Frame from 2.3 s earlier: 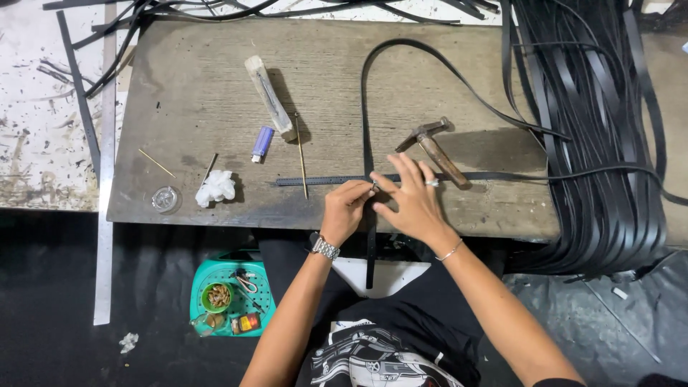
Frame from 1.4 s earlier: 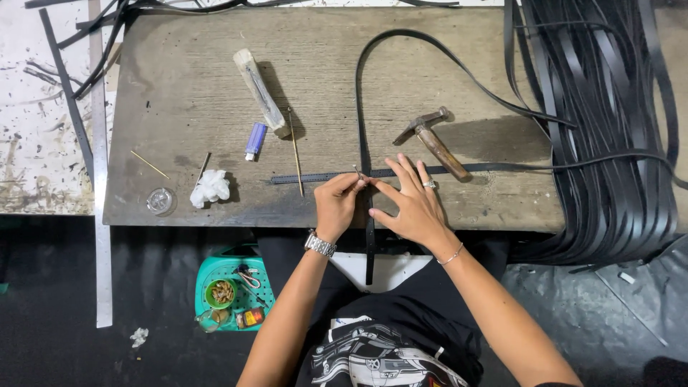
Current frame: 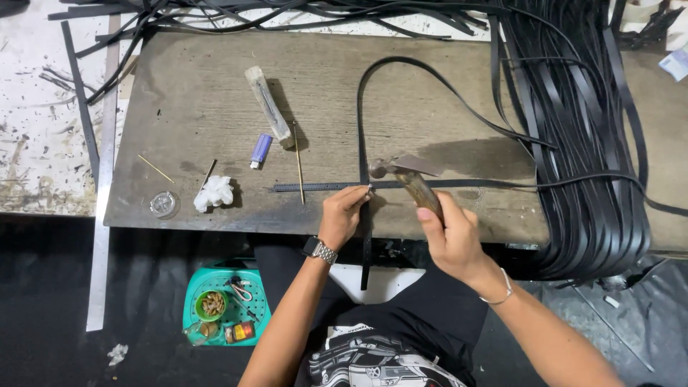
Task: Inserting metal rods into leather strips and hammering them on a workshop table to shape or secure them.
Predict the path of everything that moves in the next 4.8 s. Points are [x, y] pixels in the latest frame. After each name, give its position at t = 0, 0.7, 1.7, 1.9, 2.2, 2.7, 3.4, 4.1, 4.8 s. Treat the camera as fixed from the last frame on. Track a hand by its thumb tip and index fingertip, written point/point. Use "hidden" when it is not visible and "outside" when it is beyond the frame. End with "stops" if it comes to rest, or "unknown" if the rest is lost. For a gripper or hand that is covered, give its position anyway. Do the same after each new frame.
wooden-handled hammer: [417, 188] [427, 154] [427, 154] [427, 154] [427, 154] [417, 167] [413, 169] [427, 155] [427, 155]
steel hole punch: [371, 190] [370, 189] [356, 182] [357, 182] [360, 185] [367, 187] [365, 188] [341, 175] [354, 181]
left hand: [365, 194]/[370, 191] [366, 193]/[370, 192] [361, 188]/[363, 183] [361, 190]/[364, 186] [362, 191]/[366, 188] [365, 193]/[371, 190] [363, 192]/[369, 190] [349, 183]/[352, 182] [360, 188]/[363, 186]
right hand: [422, 209]/[418, 207] [404, 179]/[404, 161] [363, 219]/[368, 193] [363, 219]/[368, 193] [393, 188]/[399, 170] [414, 185]/[419, 174] [411, 184]/[421, 171] [358, 219]/[362, 189] [360, 228]/[369, 194]

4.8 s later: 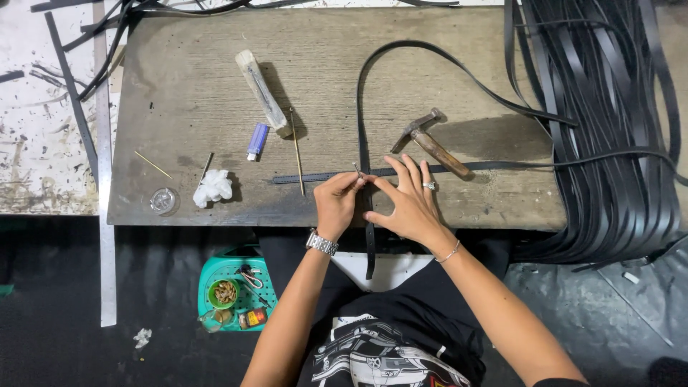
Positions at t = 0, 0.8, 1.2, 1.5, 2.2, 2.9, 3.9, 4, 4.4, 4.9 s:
wooden-handled hammer: [434, 148] [434, 148] [434, 148] [430, 143] [399, 179] [427, 150] stops
steel hole punch: [357, 171] [361, 174] [366, 177] [369, 177] [371, 184] [354, 176] [347, 153] stops
left hand: [363, 178]/[366, 176] [363, 179]/[369, 176] [365, 181]/[369, 175] [368, 181]/[373, 177] [368, 183]/[374, 180] [349, 173]/[354, 170] [348, 161]/[343, 151] [342, 159]/[339, 149] [330, 162]/[334, 155] [334, 166]/[338, 159]
right hand: [365, 219]/[373, 183] [363, 218]/[377, 187] [404, 169]/[414, 144] [427, 150]/[439, 145] [403, 193]/[408, 182] [365, 203]/[368, 172] [403, 199]/[392, 198] [440, 247]/[419, 259] [498, 303]/[484, 336] [444, 247]/[455, 254]

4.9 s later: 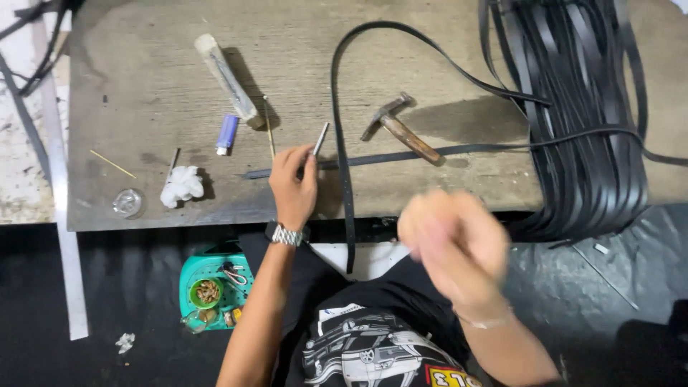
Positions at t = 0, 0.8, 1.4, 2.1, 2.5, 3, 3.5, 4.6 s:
black leather strap: [345, 41] [341, 49] [340, 51] [322, 60] [318, 65] [320, 43] [321, 35] outside
left hand: [309, 154]/[313, 146] [344, 183]/[357, 173] [361, 141]/[359, 129] [364, 117]/[354, 95] [366, 169]/[371, 164] [396, 171]/[393, 155] [388, 132]/[381, 125] outside
right hand: [423, 234]/[435, 240] [376, 246]/[376, 244] [429, 226]/[431, 203] [449, 225]/[437, 230] [443, 233]/[429, 225] [447, 236]/[434, 226] [470, 211]/[460, 193] [495, 1]/outside

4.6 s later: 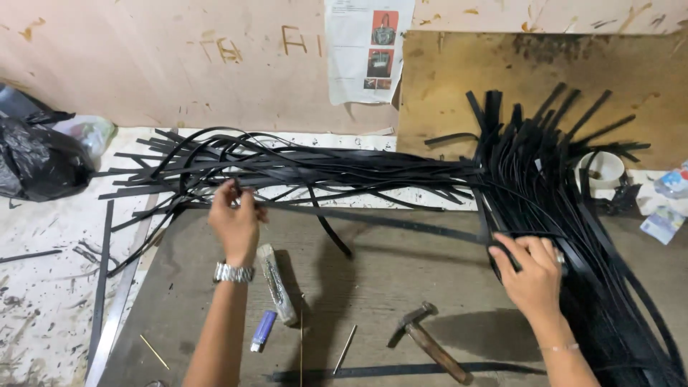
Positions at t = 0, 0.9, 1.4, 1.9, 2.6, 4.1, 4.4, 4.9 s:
long brass rod: [302, 342] [302, 342] [302, 342] [302, 342] [302, 342] [315, 325] [326, 334] outside
left hand: [248, 193]/[240, 183] [338, 367]/[342, 357] [339, 381]/[342, 362] [352, 383]/[347, 347] [288, 368]/[284, 339] [307, 364]/[301, 359] [303, 366]/[302, 367] outside/[354, 382]
right hand: [493, 248]/[496, 236] [438, 364]/[439, 342] [445, 370]/[446, 344] [449, 374]/[458, 342] outside outside outside outside

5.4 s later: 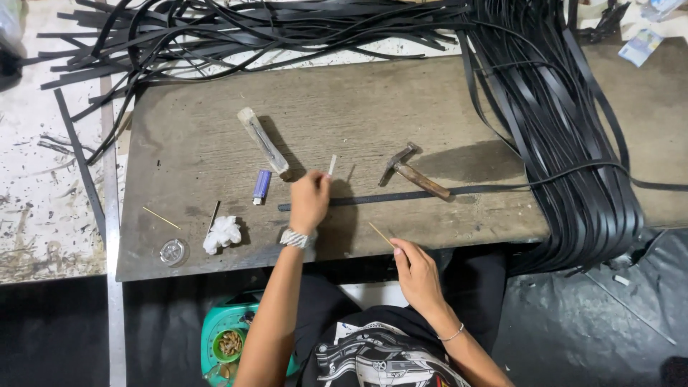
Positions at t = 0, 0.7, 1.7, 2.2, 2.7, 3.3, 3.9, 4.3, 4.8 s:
steel hole punch: [330, 170] [299, 195] [296, 193] [293, 193] stops
long brass rod: [391, 243] [376, 201] stops
left hand: [329, 176]/[329, 180] [302, 201]/[302, 196] [297, 200]/[297, 195] stops
right hand: [398, 248]/[389, 239] [347, 200]/[344, 198] [332, 198]/[333, 196] [332, 196]/[330, 194] [321, 196]/[325, 196] [307, 180]/[313, 179] [322, 190]/[325, 188] [318, 195]/[321, 193] [340, 207]/[344, 206]

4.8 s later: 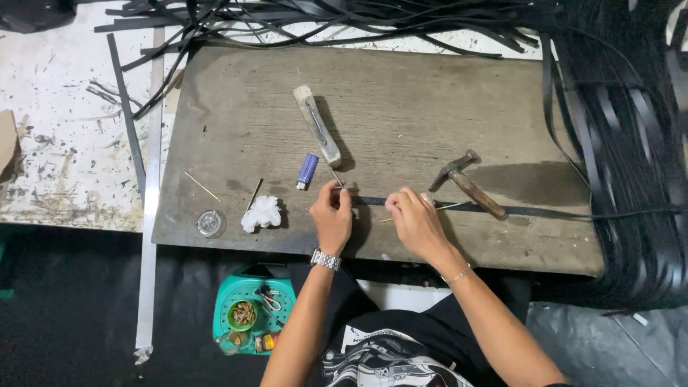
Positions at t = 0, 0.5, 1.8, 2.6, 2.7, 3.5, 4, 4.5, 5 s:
long brass rod: [439, 209] [439, 209] [439, 209] [439, 209] [439, 209] [439, 209] [429, 218] stops
right hand: [388, 208]/[391, 207] [399, 250]/[397, 245] [386, 164]/[388, 162] [440, 231]/[415, 223] [456, 240]/[435, 226] [439, 245]/[427, 228] [429, 221]/[429, 211] [427, 218]/[428, 215] [426, 218]/[428, 219]

